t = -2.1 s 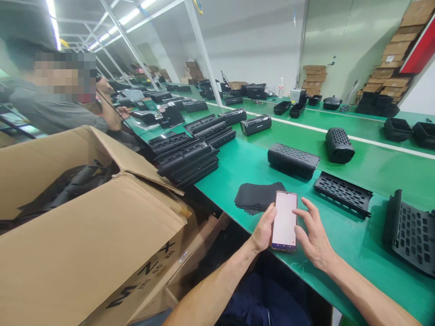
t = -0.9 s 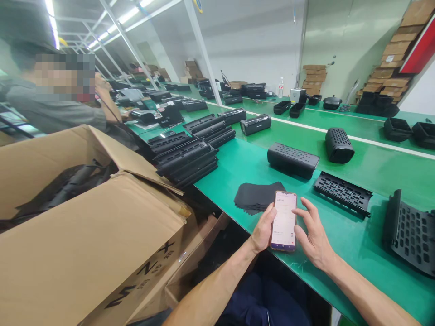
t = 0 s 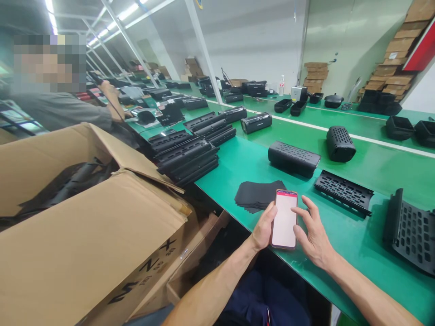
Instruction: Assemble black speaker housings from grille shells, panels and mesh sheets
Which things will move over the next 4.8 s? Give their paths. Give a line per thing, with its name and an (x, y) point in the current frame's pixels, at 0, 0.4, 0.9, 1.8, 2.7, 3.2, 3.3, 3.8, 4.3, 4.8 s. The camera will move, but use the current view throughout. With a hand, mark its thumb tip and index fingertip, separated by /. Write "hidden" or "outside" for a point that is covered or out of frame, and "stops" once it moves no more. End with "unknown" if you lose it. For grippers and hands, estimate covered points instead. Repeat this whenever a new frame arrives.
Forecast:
right hand: (294, 225)/(290, 210) (294, 225)/(291, 210) (295, 225)/(291, 214) (293, 227)/(289, 221) (292, 230)/(285, 226) (298, 224)/(292, 220) stops

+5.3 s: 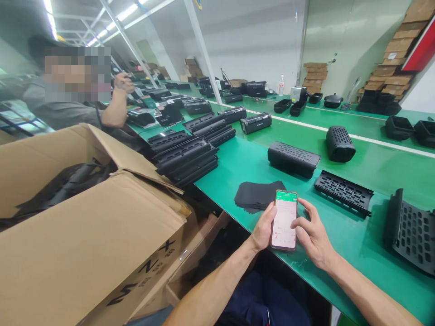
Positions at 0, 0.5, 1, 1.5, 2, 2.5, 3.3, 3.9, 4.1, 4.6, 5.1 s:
right hand: (297, 227)/(290, 231) (297, 226)/(290, 222) (297, 225)/(289, 222) (296, 225)/(291, 227) (296, 225)/(289, 219) stops

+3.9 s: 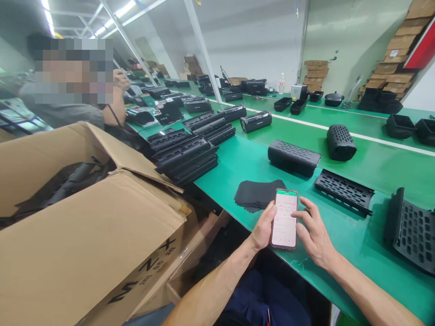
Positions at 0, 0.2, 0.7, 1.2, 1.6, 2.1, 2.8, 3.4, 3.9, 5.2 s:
right hand: (296, 223)/(290, 218) (297, 223)/(290, 217) (296, 223)/(290, 216) (297, 224)/(289, 219) (297, 225)/(292, 226) (290, 228)/(283, 210) (301, 219)/(296, 208) (300, 218)/(296, 209) (297, 219)/(295, 214) (296, 221)/(293, 221)

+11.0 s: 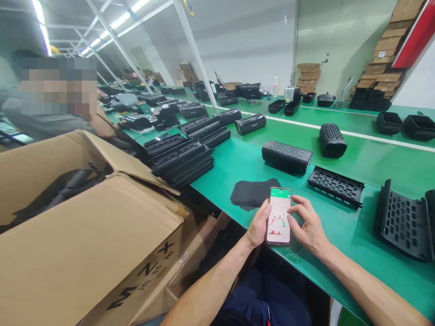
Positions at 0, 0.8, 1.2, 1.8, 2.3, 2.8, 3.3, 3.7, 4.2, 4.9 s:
right hand: (290, 216)/(288, 214) (290, 216)/(288, 206) (286, 229)/(282, 199) (285, 233)/(282, 198) (284, 233)/(282, 199) (285, 233)/(282, 198) (286, 233)/(282, 198) (285, 232)/(283, 198) (285, 232)/(283, 198) (288, 227)/(284, 197)

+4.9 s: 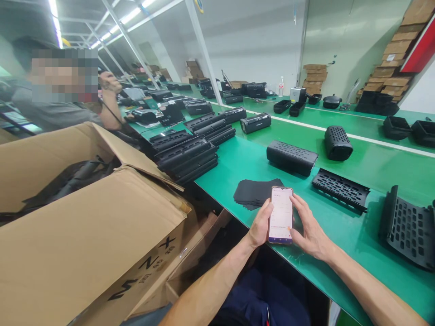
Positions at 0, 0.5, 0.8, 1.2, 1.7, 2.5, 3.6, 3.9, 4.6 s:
right hand: (291, 228)/(288, 198) (288, 229)/(288, 198) (288, 231)/(288, 198) (289, 231)/(288, 199) (284, 232)/(288, 199) (281, 231)/(287, 199) (288, 224)/(287, 213) stops

